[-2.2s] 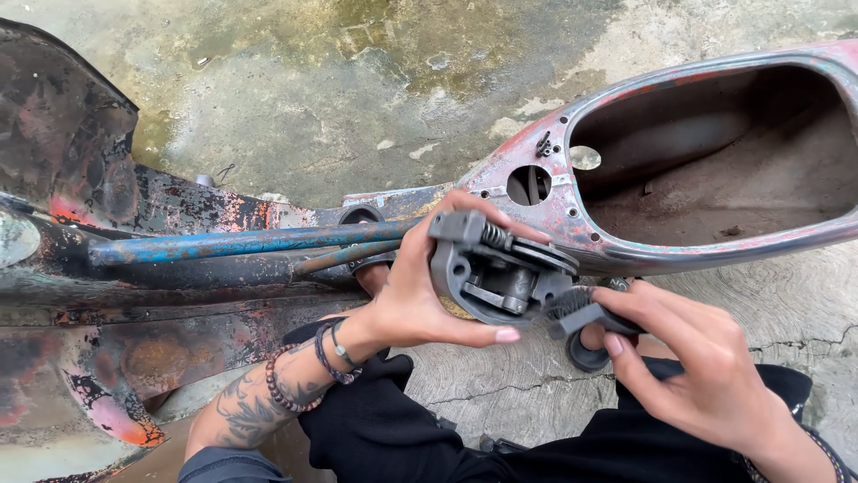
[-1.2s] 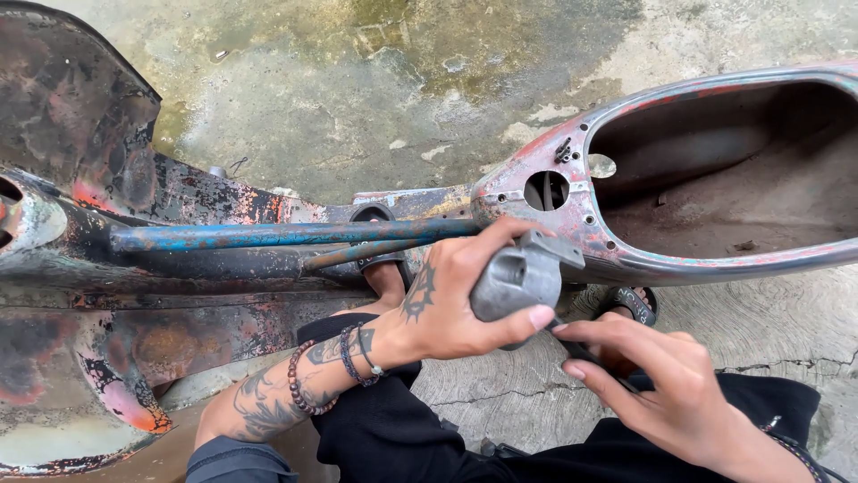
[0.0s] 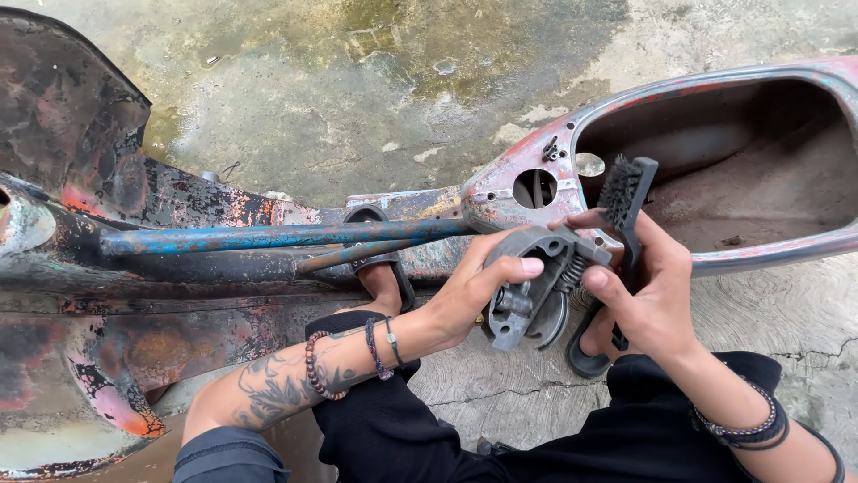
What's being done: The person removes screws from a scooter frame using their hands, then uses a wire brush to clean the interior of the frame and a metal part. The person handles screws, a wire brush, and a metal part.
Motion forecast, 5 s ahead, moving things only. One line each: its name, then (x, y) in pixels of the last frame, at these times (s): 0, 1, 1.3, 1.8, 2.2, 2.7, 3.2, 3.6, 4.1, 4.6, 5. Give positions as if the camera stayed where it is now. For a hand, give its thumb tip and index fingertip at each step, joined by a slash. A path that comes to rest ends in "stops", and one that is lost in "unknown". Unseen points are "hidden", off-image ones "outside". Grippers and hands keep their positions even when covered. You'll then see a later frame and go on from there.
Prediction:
gray metal gear selector housing with spring: (536, 284) (479, 252) (482, 256) (502, 270) (532, 297) (549, 316) (548, 314) (561, 342) (559, 335) (552, 340) (555, 342)
black wire brush: (627, 258) (610, 181) (569, 205) (554, 209) stops
left hand: (537, 264)/(557, 247) (459, 213)/(486, 197) (461, 213)/(503, 194) (470, 242)/(508, 201) (517, 266)/(553, 236) (526, 280)/(565, 258) (525, 286)/(561, 239) (536, 315)/(567, 277) (534, 307)/(561, 268) (528, 320)/(552, 272) (528, 320)/(554, 267)
right hand: (589, 269)/(577, 223) (586, 179)/(595, 161) (552, 203)/(552, 195) (537, 271)/(566, 184) (526, 391)/(585, 236) (577, 405)/(578, 241) (564, 409)/(610, 243) (589, 449)/(621, 271) (584, 425)/(612, 256) (582, 445)/(594, 262) (586, 439)/(590, 259)

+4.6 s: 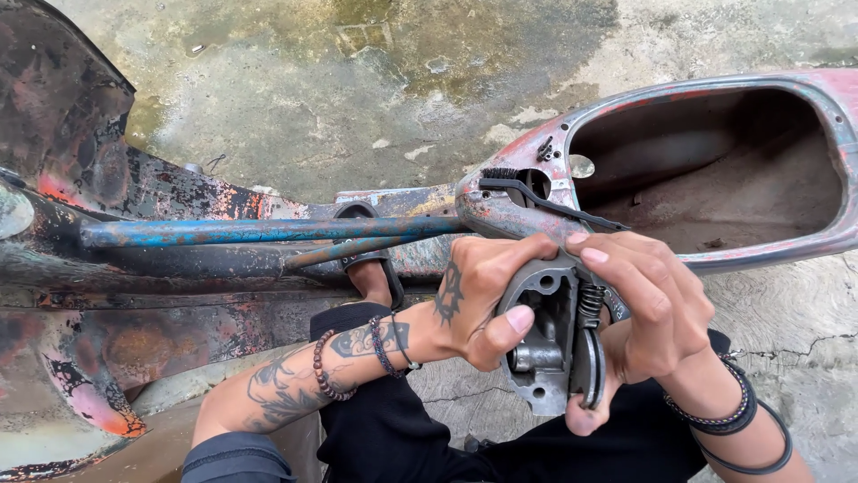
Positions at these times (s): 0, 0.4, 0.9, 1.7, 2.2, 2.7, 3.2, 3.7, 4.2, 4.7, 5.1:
gray metal gear selector housing with spring: (554, 335) (556, 338) (554, 323) (533, 299) (533, 297) (535, 309) (545, 324) (532, 315) (503, 290) (524, 317) (529, 299)
black wire brush: (555, 208) (555, 208) (555, 208) (555, 208) (555, 208) (555, 208) (555, 208) (555, 208) (555, 208) (556, 201) (686, 213)
left hand: (532, 316)/(552, 270) (531, 316)/(554, 265) (530, 297)/(563, 251) (525, 240)/(539, 264) (520, 243)/(536, 275) (501, 332)/(548, 252) (512, 351)/(555, 274) (496, 320)/(536, 263) (477, 216)/(537, 228) (511, 236)/(550, 269) (522, 224)/(534, 253)
right hand: (583, 438)/(595, 259) (588, 432)/(592, 257) (592, 406)/(589, 239) (547, 344)/(549, 309) (573, 361)/(550, 343) (564, 393)/(548, 280) (547, 403)/(570, 317) (564, 416)/(547, 269) (606, 191)/(616, 189) (563, 210)/(564, 198) (674, 230)/(680, 225)

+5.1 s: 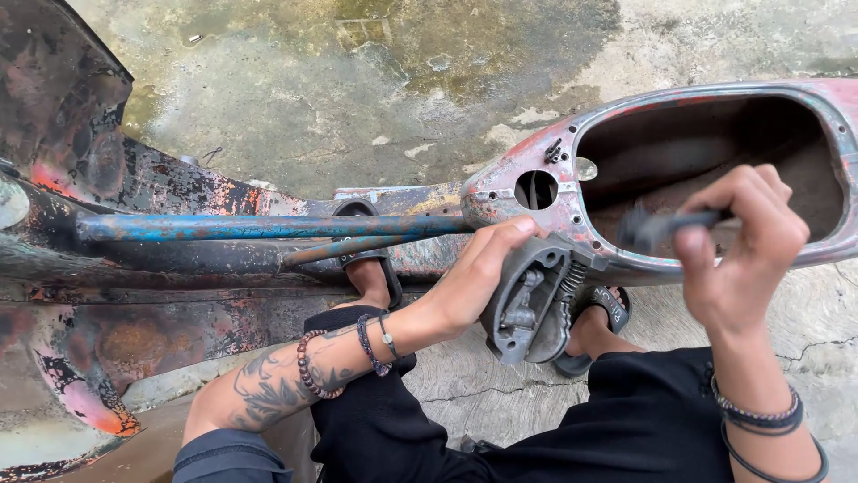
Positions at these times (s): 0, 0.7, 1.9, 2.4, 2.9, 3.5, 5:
gray metal gear selector housing with spring: (534, 301) (536, 310) (539, 304) (540, 294) (499, 245) (515, 266) (532, 303)
black wire brush: (704, 219) (690, 299) (664, 311) (653, 311) (604, 317) (567, 348) (744, 460)
left hand: (529, 225)/(540, 254) (563, 260)/(549, 273) (561, 261)/(547, 268) (554, 250)/(546, 258) (478, 215)/(513, 204) (502, 248)/(533, 230) (499, 351)/(504, 243)
right hand: (685, 235)/(688, 230) (572, 326)/(670, 289) (540, 346)/(625, 317) (535, 348)/(617, 316) (556, 311)/(584, 333) (537, 334)/(556, 364) (694, 383)/(697, 372)

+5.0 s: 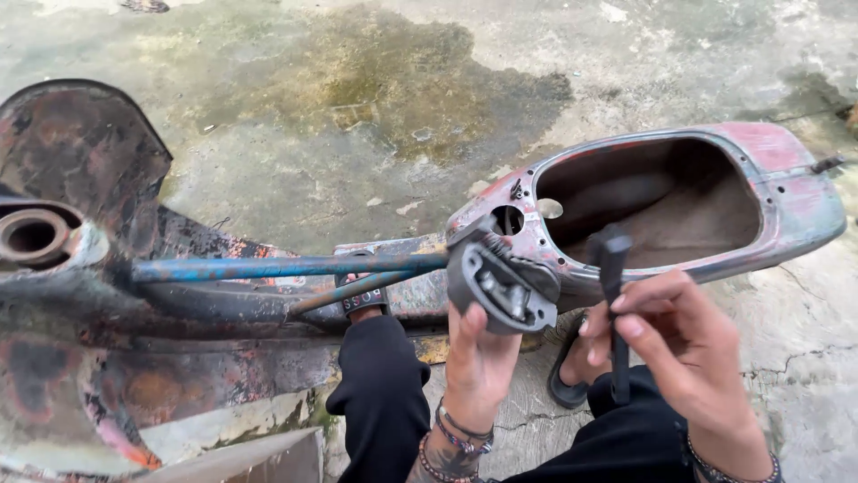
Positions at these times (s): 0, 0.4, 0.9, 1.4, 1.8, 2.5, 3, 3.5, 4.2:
gray metal gear selector housing with spring: (501, 282) (493, 293) (503, 296) (506, 290) (506, 297) (508, 304) stops
black wire brush: (617, 315) (606, 281) (596, 268) (591, 277) (595, 275) (593, 278) (607, 279) (600, 272) (628, 268)
left hand: (478, 313)/(478, 245) (498, 333)/(470, 256) (525, 320)/(487, 261) (536, 315)/(495, 279) (532, 324)/(493, 280) (540, 326)/(510, 283) (549, 331)/(513, 286) (541, 323)/(506, 278) (545, 332)/(508, 286)
right hand: (623, 321)/(625, 314) (588, 291)/(598, 273) (543, 289)/(563, 271) (525, 303)/(557, 286) (527, 306)/(561, 286) (527, 309)/(557, 290) (543, 306)/(580, 286) (536, 302)/(573, 278) (552, 290)/(596, 273)

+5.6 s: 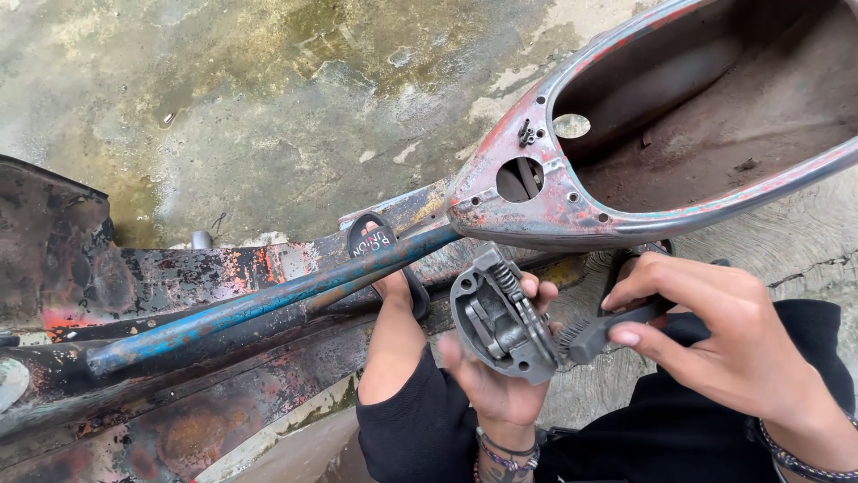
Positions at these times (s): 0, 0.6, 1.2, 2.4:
gray metal gear selector housing with spring: (503, 317) (513, 335) (525, 336) (524, 331)
black wire brush: (650, 309) (627, 344) (639, 352) (666, 329)
left hand: (445, 340)/(509, 275) (465, 315)/(523, 272) (476, 323)/(521, 279) (485, 319)/(521, 286)
right hand: (611, 328)/(613, 310) (581, 370)/(581, 346) (588, 385)/(590, 359) (605, 350)/(610, 328)

